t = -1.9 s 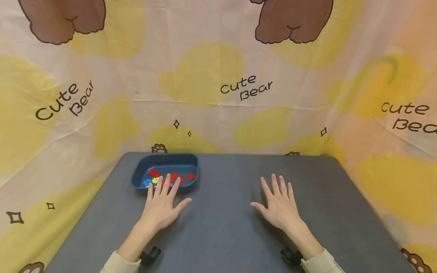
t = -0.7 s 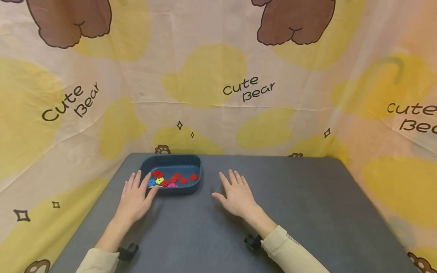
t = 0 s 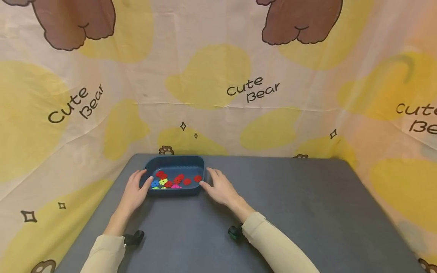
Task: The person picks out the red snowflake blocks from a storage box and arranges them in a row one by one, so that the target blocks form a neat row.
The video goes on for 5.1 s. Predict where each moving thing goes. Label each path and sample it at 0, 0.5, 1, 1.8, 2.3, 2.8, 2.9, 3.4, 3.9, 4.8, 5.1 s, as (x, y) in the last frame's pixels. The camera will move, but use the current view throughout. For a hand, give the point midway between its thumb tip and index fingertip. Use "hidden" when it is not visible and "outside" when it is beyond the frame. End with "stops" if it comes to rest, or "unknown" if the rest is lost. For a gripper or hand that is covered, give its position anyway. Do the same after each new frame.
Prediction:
dark blue storage box: (175, 174) (174, 175) (180, 177) (199, 185) (208, 190) stops
red snowflake block: (178, 180) (178, 180) (178, 180) (178, 180) (178, 180) (178, 180) (178, 180) (178, 180) (178, 180) (210, 197) (210, 197)
left hand: (145, 175) (146, 175) (151, 178) (170, 187) (178, 192) stops
right hand: (201, 176) (196, 175) (201, 178) (222, 188) (233, 194) (242, 189) (241, 187) (219, 182) (206, 189) (207, 199) (207, 199)

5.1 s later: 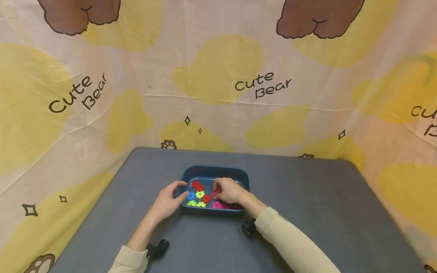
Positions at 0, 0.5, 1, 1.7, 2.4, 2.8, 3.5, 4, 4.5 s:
red snowflake block: (215, 195) (218, 194) (230, 187) (259, 175) (262, 178) stops
right hand: (211, 196) (212, 193) (225, 186) (254, 174) (259, 176) (260, 174) (249, 170) (230, 178) (217, 187)

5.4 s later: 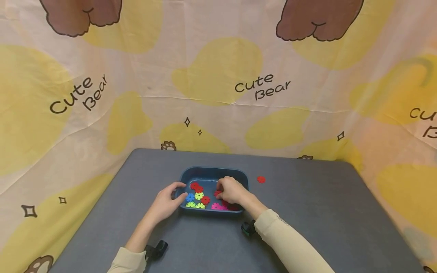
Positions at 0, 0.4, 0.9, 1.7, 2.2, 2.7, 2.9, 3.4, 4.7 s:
red snowflake block: (218, 194) (217, 194) (217, 191) (246, 183) (269, 175) (271, 177) stops
right hand: (214, 195) (213, 196) (213, 193) (242, 185) (267, 177) (268, 178) (267, 179) (268, 179) (230, 182)

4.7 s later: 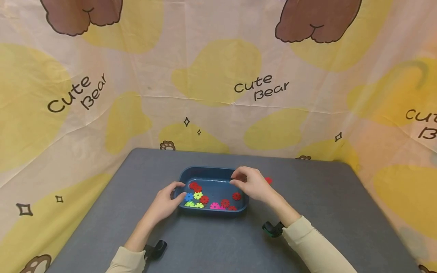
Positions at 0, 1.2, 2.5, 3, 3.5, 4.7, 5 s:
red snowflake block: (205, 199) (204, 199) (206, 195) (216, 190) (234, 185) (274, 175) (276, 178)
right hand: (228, 182) (201, 199) (202, 196) (212, 192) (230, 186) (272, 175) (275, 178)

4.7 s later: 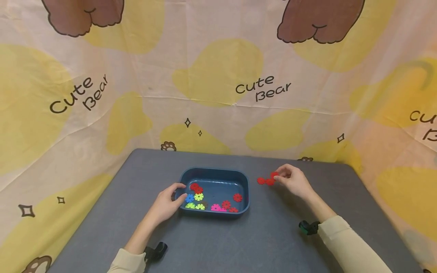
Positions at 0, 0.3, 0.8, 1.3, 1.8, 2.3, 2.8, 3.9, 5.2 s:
right hand: (273, 176) (276, 179) (276, 182) (276, 179) (268, 175) (247, 177) (227, 182) (201, 185) (196, 191)

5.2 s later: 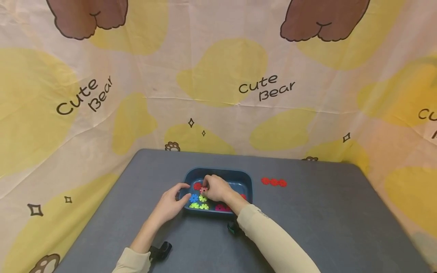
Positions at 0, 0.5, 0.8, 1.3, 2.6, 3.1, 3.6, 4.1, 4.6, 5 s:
red snowflake block: (203, 190) (207, 190) (208, 190) (219, 189) (276, 176) (291, 179) (291, 183) stops
right hand: (200, 191) (203, 191) (204, 191) (215, 190) (273, 177) (288, 179) (288, 184) (290, 181) (285, 173) (273, 169)

